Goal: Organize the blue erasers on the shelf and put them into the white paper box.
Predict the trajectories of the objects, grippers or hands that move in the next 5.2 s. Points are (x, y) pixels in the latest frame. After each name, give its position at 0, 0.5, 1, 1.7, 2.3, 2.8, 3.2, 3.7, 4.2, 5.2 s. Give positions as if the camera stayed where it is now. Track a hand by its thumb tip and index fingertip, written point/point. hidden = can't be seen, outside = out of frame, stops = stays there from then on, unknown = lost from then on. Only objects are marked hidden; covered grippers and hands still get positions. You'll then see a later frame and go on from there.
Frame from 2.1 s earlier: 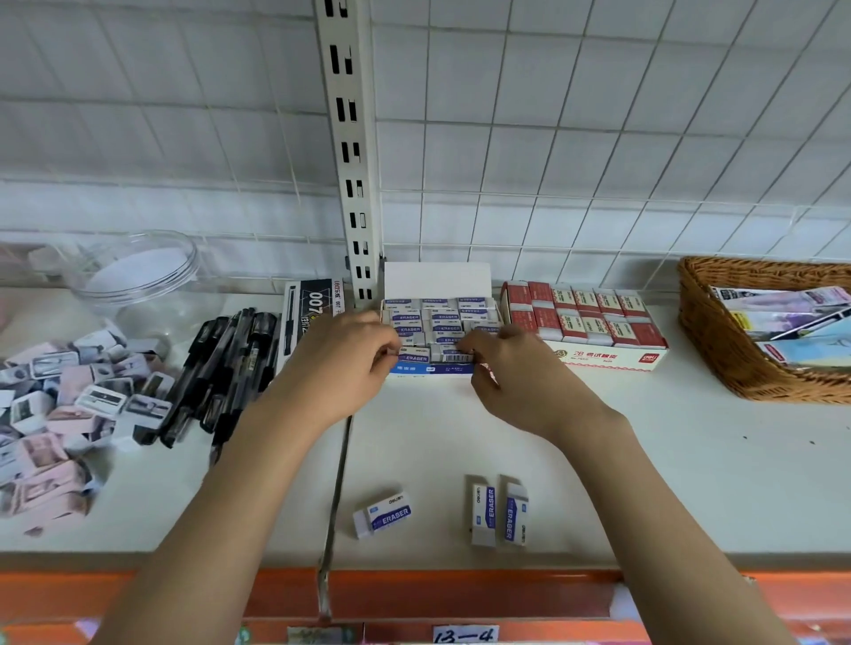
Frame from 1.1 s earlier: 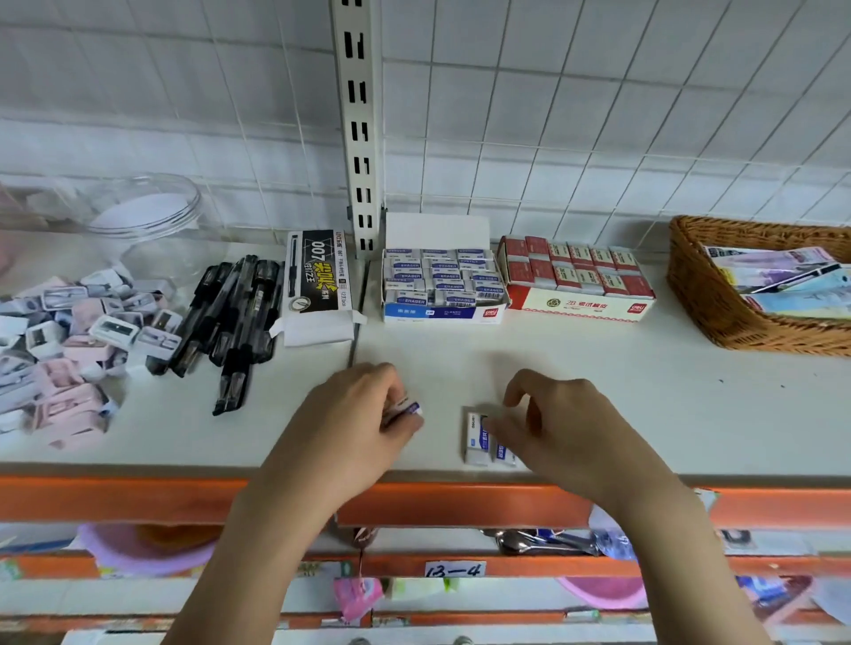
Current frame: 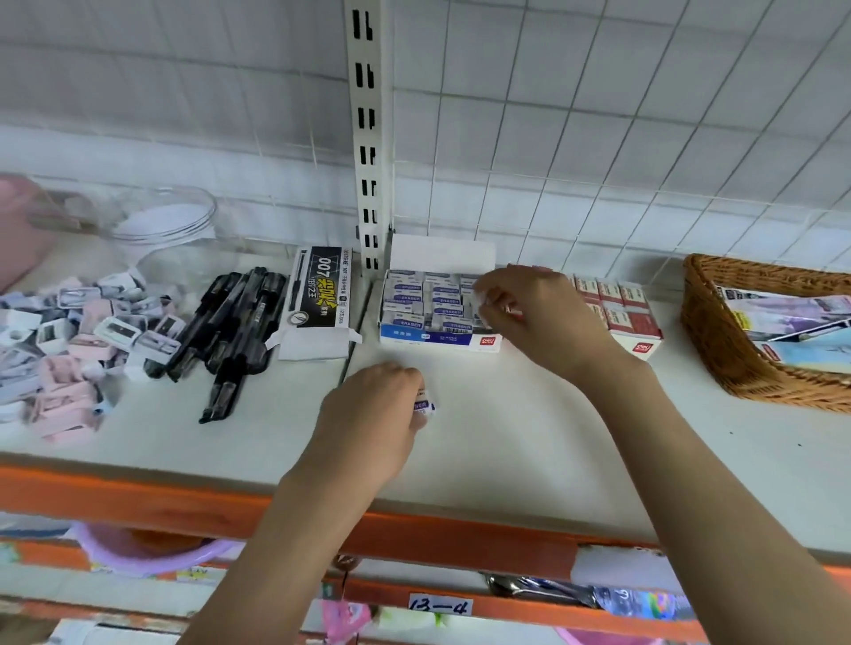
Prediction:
blue and white eraser: (422, 403) (420, 388) (415, 381) (411, 379) (409, 369) (403, 369) (409, 355) (486, 315) (474, 304) (483, 301)
blue and white eraser: (479, 303) (470, 309) (471, 310) (479, 326) hidden hidden hidden hidden hidden hidden
left hand: (431, 395)/(426, 375) (432, 379)/(425, 359) (424, 372)/(421, 347) (417, 370)/(413, 347) (416, 360)/(410, 341) (413, 360)/(406, 339) (415, 354)/(409, 336) (496, 323)/(493, 305) (490, 322)/(476, 307) (500, 308)/(500, 295)
right hand: (486, 306)/(475, 298) (480, 310)/(471, 307) (471, 317)/(468, 318) (499, 335)/(475, 334) (493, 333)/(457, 322) (488, 319)/(473, 335) (503, 332)/(488, 345) (548, 366)/(523, 363) (536, 341)/(506, 310) (545, 324)/(513, 315)

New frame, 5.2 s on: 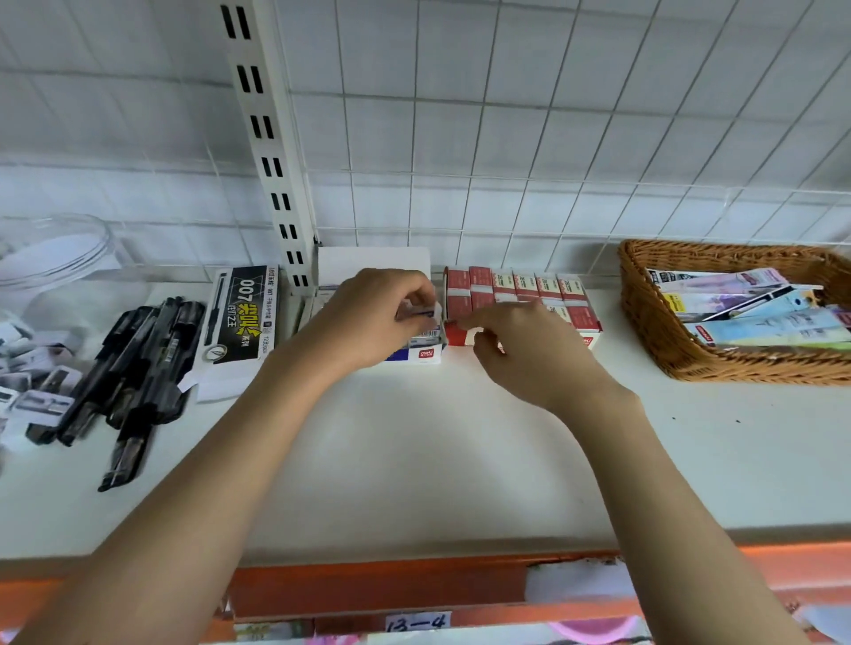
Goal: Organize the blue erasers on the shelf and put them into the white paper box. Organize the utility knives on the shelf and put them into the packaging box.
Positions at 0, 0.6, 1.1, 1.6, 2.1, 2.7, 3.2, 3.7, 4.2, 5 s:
black and white 007 packaging box: (239, 322) (239, 322) (239, 322) (239, 322) (239, 322) (239, 322) (258, 337) (42, 268) outside (7, 319)
bunch of black pens: (157, 379) (157, 379) (157, 379) (157, 379) (157, 379) (157, 379) (157, 379) (157, 379) (181, 373) (105, 149)
left hand: (436, 319)/(435, 305) (440, 338)/(442, 314) (409, 375)/(414, 364) (202, 406)/(208, 399) outside (46, 333)/(73, 315) (222, 325)/(299, 315) (52, 330)/(38, 199) outside outside/(13, 275)
right hand: (483, 331)/(451, 324) (490, 346)/(467, 330) (487, 374)/(465, 357) (346, 399)/(329, 383) (142, 416)/(135, 418) (199, 349)/(205, 360) (292, 395)/(296, 395) (154, 371)/(175, 388) (154, 343)/(184, 339) (61, 80)/(66, 110)

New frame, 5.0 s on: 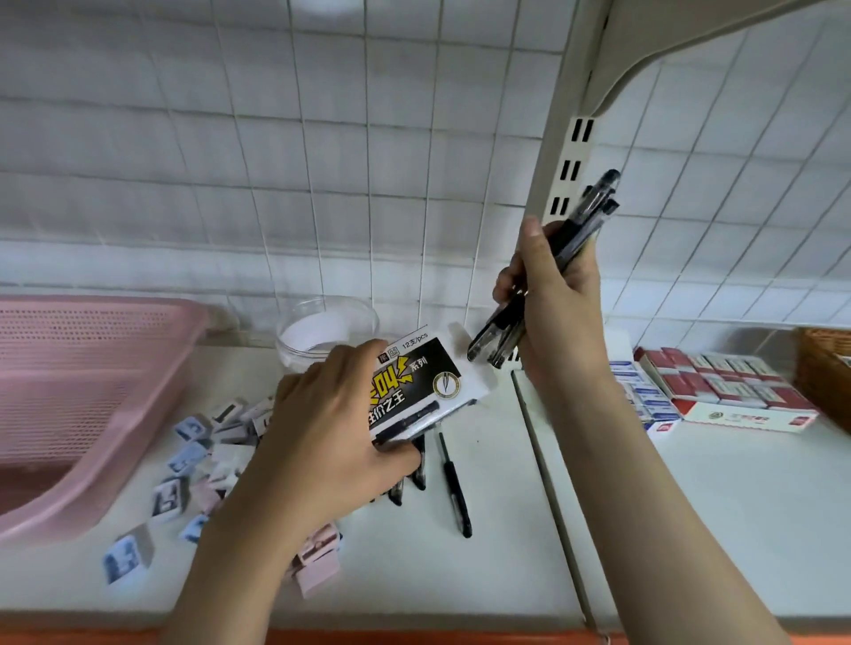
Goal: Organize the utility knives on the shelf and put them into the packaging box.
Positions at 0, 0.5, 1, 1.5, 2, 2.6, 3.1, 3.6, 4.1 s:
black and white 007 packaging box: (399, 392) (428, 422) (404, 410) (328, 379) (282, 402) (302, 405) (392, 434) (430, 473) (456, 449)
bunch of black pens: (545, 269) (493, 314) (463, 316) hidden hidden hidden hidden hidden hidden
bunch of black pens: (411, 476) (411, 476) (411, 476) (411, 476) (403, 444) (460, 418) (554, 287) (571, 361) (618, 337)
left hand: (406, 453)/(389, 355) (450, 478)/(414, 362) (431, 472)/(387, 358) (361, 431)/(290, 332) (310, 449)/(247, 353) (321, 469)/(273, 364) (413, 499)/(374, 386) (457, 534)/(415, 402) (473, 514)/(426, 380)
right hand: (526, 222)/(533, 243) (469, 303)/(472, 303) (451, 309)/(467, 316) (460, 335)/(445, 344) (376, 397)/(420, 414) (435, 394)/(443, 397) (520, 221)/(545, 223) (571, 300)/(579, 318) (568, 286)/(585, 297)

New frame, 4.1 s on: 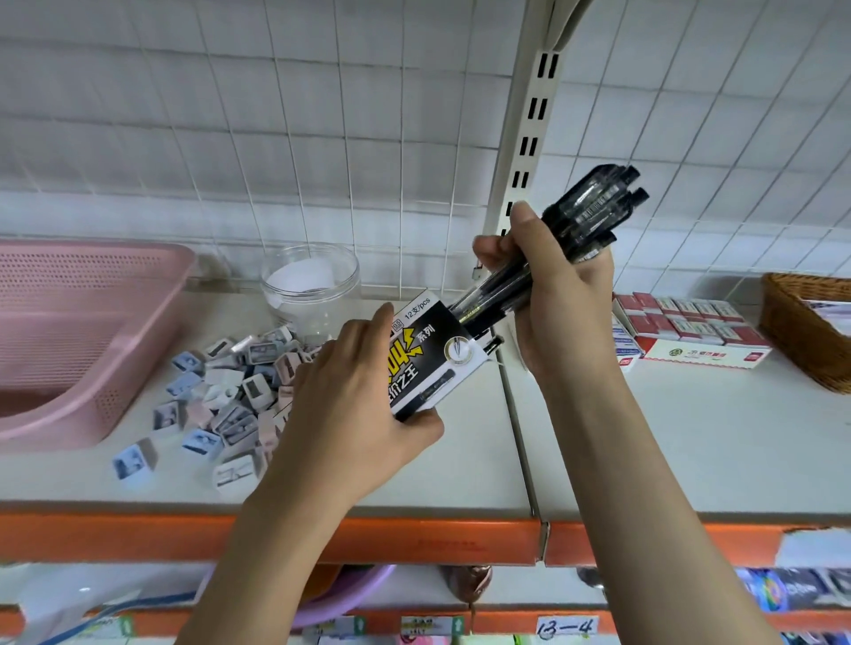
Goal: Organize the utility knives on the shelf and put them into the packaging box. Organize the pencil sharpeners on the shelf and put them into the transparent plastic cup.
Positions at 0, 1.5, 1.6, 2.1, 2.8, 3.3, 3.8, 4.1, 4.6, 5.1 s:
black and white 007 packaging box: (415, 362) (424, 343) (429, 347) (437, 335) (468, 369) (464, 345) stops
bunch of black pens: (548, 250) (466, 286) (468, 301) (470, 350) (471, 399) (472, 391) (472, 383) stops
pile of pastel pencil sharpeners: (239, 399) (239, 399) (239, 399) (239, 399) (239, 399) (239, 399) (273, 399) (259, 401) (267, 391) (294, 392)
left hand: (429, 415)/(392, 305) (428, 395)/(405, 299) (432, 395)/(410, 298) (439, 382)/(427, 282) (452, 336)/(516, 332) (369, 425)/(379, 393) (263, 409)/(253, 352) (252, 409)/(251, 363) (267, 407)/(268, 370) (286, 406)/(281, 373)
right hand: (512, 210)/(530, 221) (489, 283)/(475, 252) (487, 288)/(466, 261) (481, 288)/(468, 261) (569, 378)/(552, 378) (450, 404)/(437, 382) (368, 403)/(352, 365) (366, 375)/(359, 354) (268, 389)/(311, 349) (290, 379)/(330, 370)

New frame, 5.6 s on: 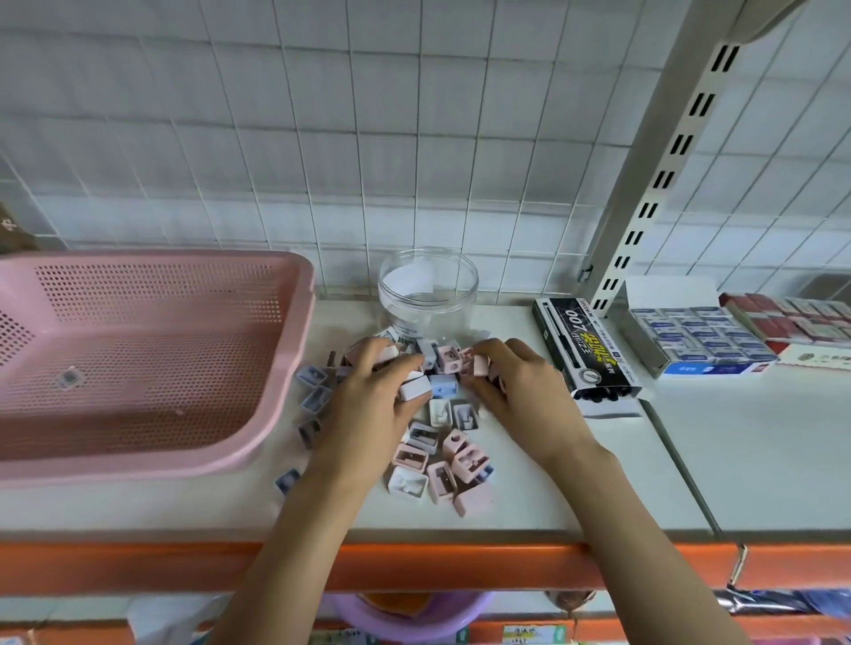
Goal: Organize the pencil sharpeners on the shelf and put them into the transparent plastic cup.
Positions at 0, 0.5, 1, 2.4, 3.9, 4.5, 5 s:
handful of pencil sharpeners: (481, 366) (423, 232) hidden hidden hidden hidden hidden
handful of pencil sharpeners: (407, 379) (384, 335) (428, 248) hidden hidden hidden hidden
handful of pencil sharpeners: hidden hidden hidden (453, 364) (490, 372) (411, 255) hidden
pile of pastel pencil sharpeners: (432, 412) (432, 412) (432, 412) (424, 393) (428, 395) (417, 387) (409, 392)
left hand: (418, 409)/(417, 365) (408, 348)/(389, 311) (446, 248)/(426, 219) (408, 348)/(392, 313) (424, 392)/(403, 386) (429, 387)/(405, 363) (418, 421)/(376, 375)
right hand: (466, 375)/(471, 349) (424, 235)/(420, 222) (489, 255)/(480, 250) (451, 368)/(438, 346) (480, 369)/(470, 354) (402, 252)/(403, 247) (442, 294)/(431, 284)

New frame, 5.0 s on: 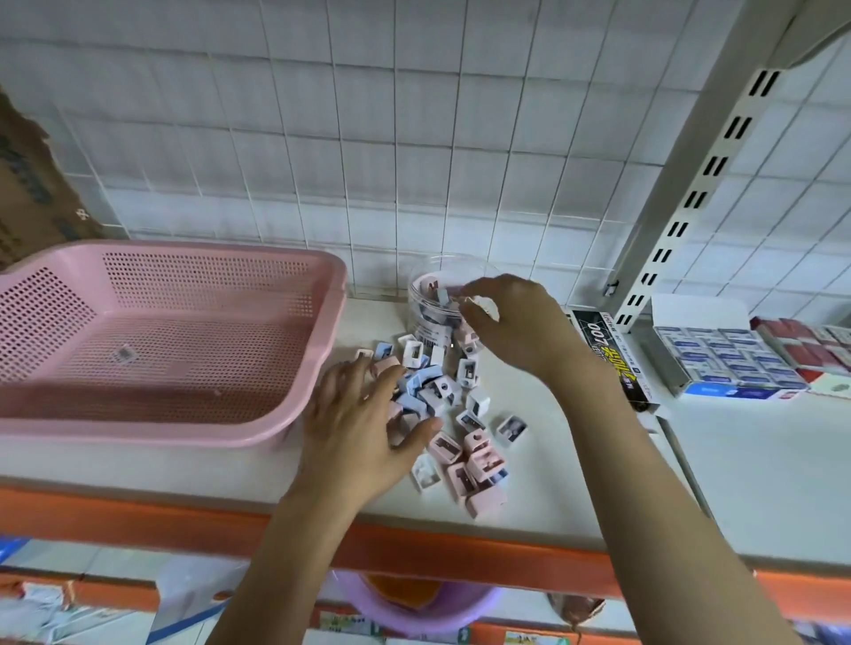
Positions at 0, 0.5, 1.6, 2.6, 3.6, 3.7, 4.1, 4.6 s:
handful of pencil sharpeners: (476, 472) (487, 447) (484, 416) (501, 381) (450, 291) stops
handful of pencil sharpeners: hidden (419, 410) (423, 416) (465, 283) hidden hidden hidden hidden
pile of pastel pencil sharpeners: (428, 392) (434, 386) (436, 375) (433, 389) (435, 388) (437, 389) (437, 398) (434, 405)
left hand: (435, 420)/(398, 373) (410, 416)/(412, 369) (427, 416)/(434, 397) (487, 284)/(472, 258) (417, 344)/(412, 334) (419, 348)/(412, 362) (451, 448)/(421, 358) (448, 443)/(420, 360)
right hand: (466, 300)/(457, 290) (457, 471)/(466, 399) (467, 420)/(471, 389) (500, 381)/(504, 377) (505, 274)/(506, 295) (511, 311)/(515, 325) (476, 374)/(472, 353) (466, 383)/(470, 375)

